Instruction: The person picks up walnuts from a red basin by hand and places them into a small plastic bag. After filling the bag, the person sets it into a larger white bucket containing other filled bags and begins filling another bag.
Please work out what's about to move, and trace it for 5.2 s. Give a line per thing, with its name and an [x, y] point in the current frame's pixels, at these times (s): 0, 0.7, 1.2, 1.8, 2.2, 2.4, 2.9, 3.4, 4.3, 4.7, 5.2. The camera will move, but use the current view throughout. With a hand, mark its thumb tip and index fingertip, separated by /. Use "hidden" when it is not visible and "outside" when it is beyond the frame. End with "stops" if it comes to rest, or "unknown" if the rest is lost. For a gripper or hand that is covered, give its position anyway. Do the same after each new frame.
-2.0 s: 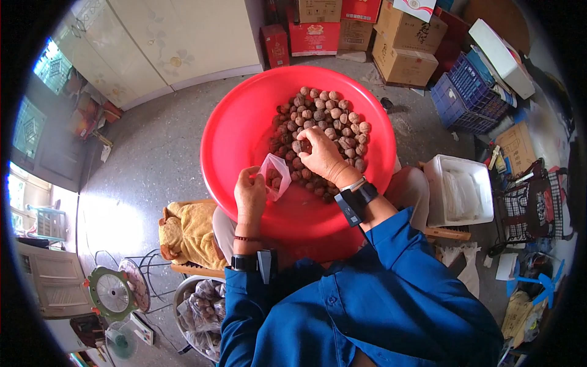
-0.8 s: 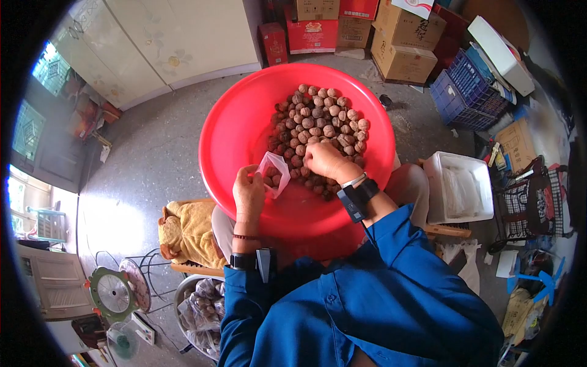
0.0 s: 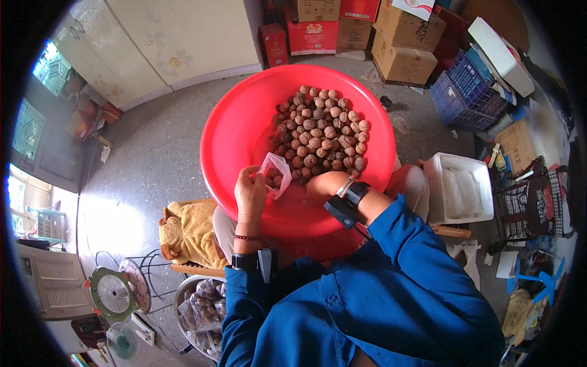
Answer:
brown walnut: hidden [295, 150] [279, 160] hidden hidden hidden hidden hidden hidden hidden hidden
brown walnut: hidden hidden hidden hidden hidden hidden [297, 164] [294, 153] [280, 182] hidden hidden
right hand: [318, 197]/[316, 195] [292, 151]/[294, 145] [284, 157]/[284, 153] [313, 197]/[315, 192] [308, 196]/[313, 193] [308, 199]/[313, 195] [294, 164]/[295, 158] [290, 151]/[292, 145] [287, 151]/[290, 148] [309, 200]/[318, 193] [303, 180]/[299, 173]

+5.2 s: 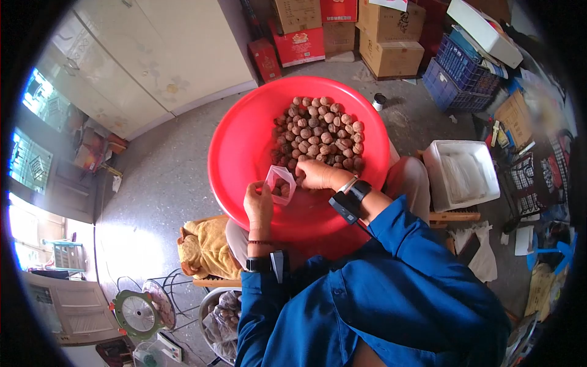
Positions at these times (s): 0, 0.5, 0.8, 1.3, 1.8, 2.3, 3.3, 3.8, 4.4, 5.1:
brown walnut: [300, 180] [291, 163] hidden hidden hidden hidden hidden hidden hidden hidden
right hand: [305, 186]/[301, 179] [289, 165]/[293, 157] [286, 173]/[288, 165] [323, 145]/[324, 140] [320, 144]/[319, 139] [295, 152]/[297, 148] [335, 141]/[336, 137] [336, 133]/[338, 124] [308, 141]/[312, 129] [286, 164]/[287, 157]

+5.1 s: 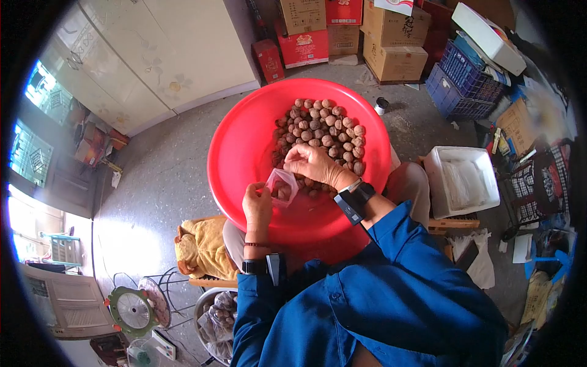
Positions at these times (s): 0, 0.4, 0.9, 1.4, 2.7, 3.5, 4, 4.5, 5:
brown walnut: hidden hidden hidden hidden hidden hidden [308, 165] [283, 169] [282, 191]
right hand: [285, 167]/[287, 159] [320, 138]/[325, 139] [317, 154]/[312, 150] [312, 149]/[314, 146] [306, 140]/[310, 141] [312, 163]/[311, 162] [310, 161]/[316, 154] [291, 169]/[290, 160] [290, 184]/[295, 182]

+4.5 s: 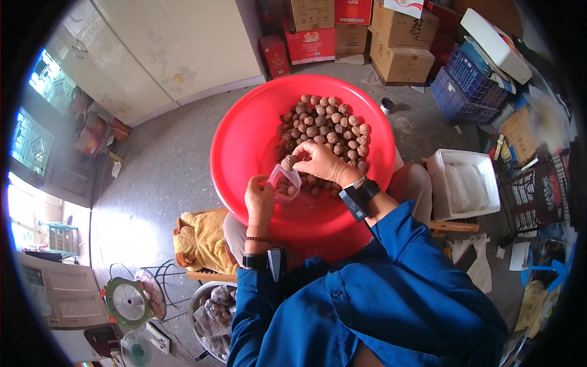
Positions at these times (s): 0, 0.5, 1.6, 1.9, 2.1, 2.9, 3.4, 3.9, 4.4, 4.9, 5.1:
small clear plastic bag: [284, 184] [284, 184] [294, 200] [294, 201] [296, 203] [299, 201] [218, 209] [196, 338] [225, 344] [221, 347] [218, 345]
brown walnut: [288, 163] [285, 185] hidden hidden hidden hidden hidden hidden hidden hidden hidden
left hand: [267, 182]/[266, 176] [267, 183]/[264, 176] [276, 187]/[275, 184] [274, 189]/[272, 185] [281, 190]/[282, 186] [291, 193]/[281, 191] [200, 213]/[196, 216] [177, 341]/[179, 342] [205, 345]/[206, 347] [222, 333]/[213, 336] [223, 330]/[214, 333]
right hand: [296, 163]/[296, 154] [294, 179]/[299, 177] [299, 191]/[307, 184] [302, 182]/[302, 179] [304, 179]/[301, 181] [297, 186]/[296, 185] [292, 175]/[298, 173] [302, 172]/[302, 169] stops

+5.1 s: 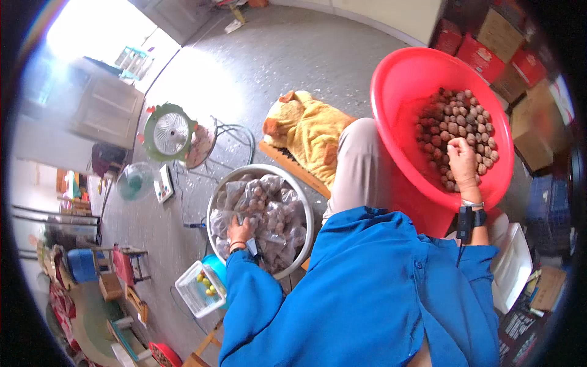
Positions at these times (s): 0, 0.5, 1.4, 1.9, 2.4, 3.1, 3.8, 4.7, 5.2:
small clear plastic bag: hidden hidden hidden hidden [521, 260] [464, 146] [456, 143] [459, 144] [452, 137]
left hand: [248, 216]/[235, 212] [257, 226]/[240, 216] [437, 113]/[437, 107] [429, 121]/[430, 119] [433, 126]/[435, 125] [464, 138]/[461, 142] [454, 144]/[453, 143] [452, 136]/[451, 140] [437, 120]/[438, 113]
right hand: [450, 143]/[451, 142] [449, 145]/[450, 143] [535, 211]/[535, 211] [510, 265]/[509, 266] [526, 263]/[524, 264] [458, 140]/[454, 139] [451, 130]/[449, 134] [457, 129]/[451, 132] [467, 132]/[464, 137]

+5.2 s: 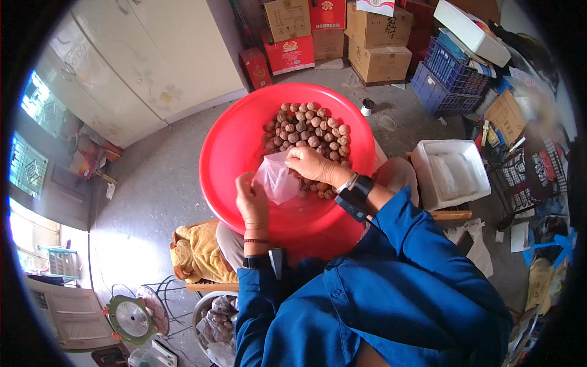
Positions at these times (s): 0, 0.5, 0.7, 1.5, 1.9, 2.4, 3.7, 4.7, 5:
small clear plastic bag: [277, 177] [269, 184] [268, 183] [276, 189] [277, 189] [271, 184] [272, 191] stops
brown walnut: hidden hidden hidden hidden hidden hidden hidden [289, 161] [276, 175]
right hand: [284, 160]/[288, 165] [322, 190]/[319, 184] [323, 191]/[320, 184] [275, 184]/[273, 176] [276, 186]/[274, 176] [275, 171]/[276, 170] [316, 194]/[318, 194] [286, 161]/[289, 157] [280, 174]/[276, 162]

